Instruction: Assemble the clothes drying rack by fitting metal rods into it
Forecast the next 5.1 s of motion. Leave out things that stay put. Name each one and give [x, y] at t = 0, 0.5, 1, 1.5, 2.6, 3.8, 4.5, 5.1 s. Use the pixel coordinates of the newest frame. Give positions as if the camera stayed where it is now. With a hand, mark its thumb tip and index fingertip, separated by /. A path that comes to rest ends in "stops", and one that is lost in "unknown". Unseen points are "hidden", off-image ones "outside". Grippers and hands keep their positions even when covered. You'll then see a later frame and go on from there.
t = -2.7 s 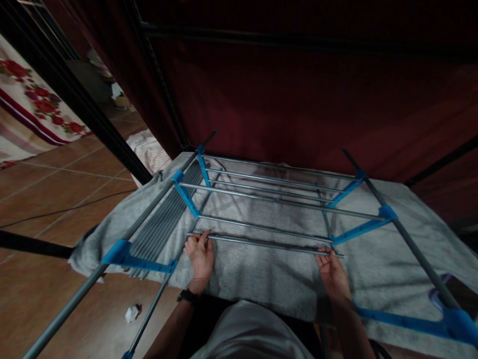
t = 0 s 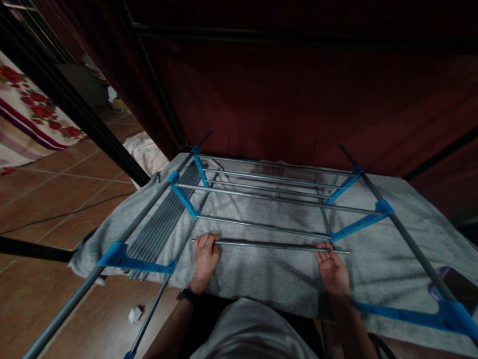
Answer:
silver metal rod: [271, 246] [271, 246] [272, 244] [271, 244] [253, 247] [262, 244] stops
left hand: [213, 246]/[220, 243] [215, 245]/[222, 241] [215, 245]/[221, 241] [218, 247]/[225, 241] [235, 253]/[241, 247] [214, 248]/[220, 242] [211, 246]/[216, 241] [210, 245]/[215, 240]
right hand: [330, 249]/[328, 248] [330, 248]/[328, 248] [324, 248]/[324, 246] [302, 245]/[303, 244] [289, 247]/[289, 245] [308, 242]/[305, 242] [315, 247]/[313, 244] [318, 246]/[316, 245]

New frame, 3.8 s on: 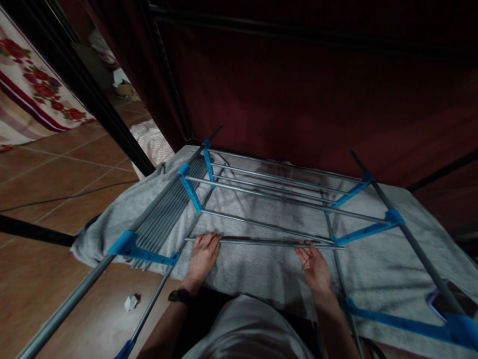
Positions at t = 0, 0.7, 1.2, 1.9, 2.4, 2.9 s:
left hand: [218, 243]/[223, 238] [215, 241]/[219, 237] [213, 240]/[219, 235] [213, 240]/[217, 235] [213, 240]/[218, 234] [209, 239]/[213, 234]
right hand: [312, 245]/[308, 244] [318, 250]/[316, 247] [321, 249]/[319, 248] [320, 250]/[318, 247] [320, 248]/[318, 248] [329, 248]/[329, 247]

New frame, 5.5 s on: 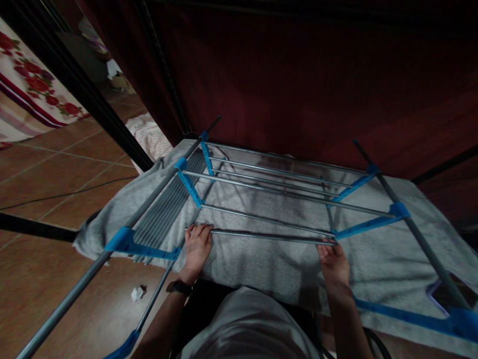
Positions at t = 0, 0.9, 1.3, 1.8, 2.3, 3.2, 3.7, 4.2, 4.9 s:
silver metal rod: [261, 236] [268, 236] [269, 237] [265, 236] [266, 234] [264, 230] [264, 230] [264, 227] [263, 223]
left hand: [208, 234]/[214, 228] [211, 234]/[216, 229] [214, 236]/[220, 231] [219, 237]/[224, 231] [221, 236]/[224, 230] [220, 233]/[222, 228] [221, 233]/[223, 228] [220, 229]/[224, 224] [219, 220]/[225, 215]

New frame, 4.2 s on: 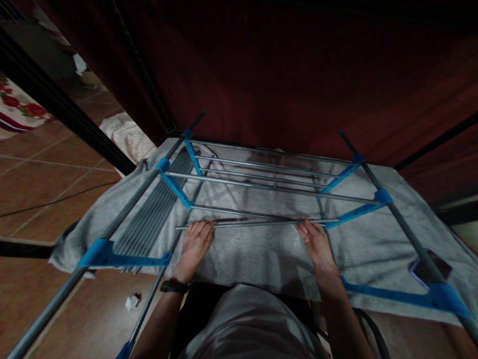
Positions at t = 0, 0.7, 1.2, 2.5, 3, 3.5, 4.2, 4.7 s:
silver metal rod: [256, 223] [255, 220] [256, 218] [255, 214] [254, 214] [255, 213] [254, 213] [250, 212]
left hand: [211, 230]/[216, 224] [210, 221]/[216, 215] [211, 219]/[216, 213] [202, 212]/[208, 206] [203, 210]/[209, 204] [207, 209]/[214, 201] [189, 205]/[189, 204] [191, 200]/[191, 201]
right hand: [306, 222]/[309, 224] [304, 221]/[309, 223] [302, 221]/[307, 224] [300, 218]/[304, 221] [294, 216]/[298, 219] [294, 216]/[298, 218] [294, 217]/[298, 219] [290, 215]/[294, 217]

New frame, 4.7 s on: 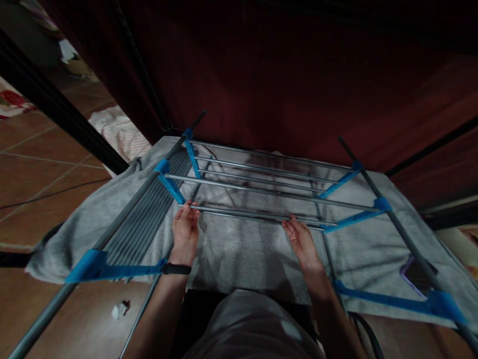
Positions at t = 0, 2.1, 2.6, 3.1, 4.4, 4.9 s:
left hand: [191, 203]/[191, 204] [193, 201]/[190, 201] [193, 200]/[191, 202] [192, 201]/[191, 202] [168, 195]/[181, 199] [169, 189]/[187, 198]
right hand: [292, 220]/[295, 222] [327, 229]/[332, 226] [330, 227]/[330, 226] [330, 229]/[330, 224] [284, 222]/[278, 215] [259, 220]/[253, 210]

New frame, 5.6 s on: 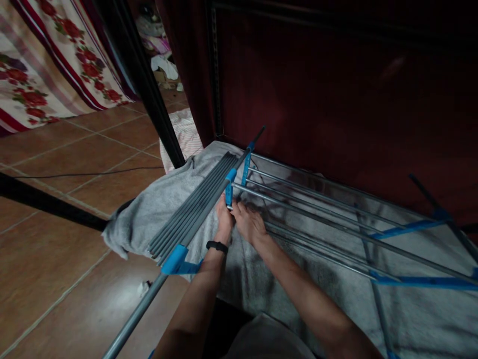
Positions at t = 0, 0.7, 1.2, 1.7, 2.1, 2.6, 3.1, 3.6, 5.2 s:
right hand: [233, 212]/[231, 201] [234, 210]/[228, 201] [234, 212]/[229, 206] [235, 213]/[229, 204] [236, 213]/[230, 205] [234, 213]/[229, 205] [235, 212]/[230, 205] [242, 219]/[236, 206] [328, 279]/[321, 266]

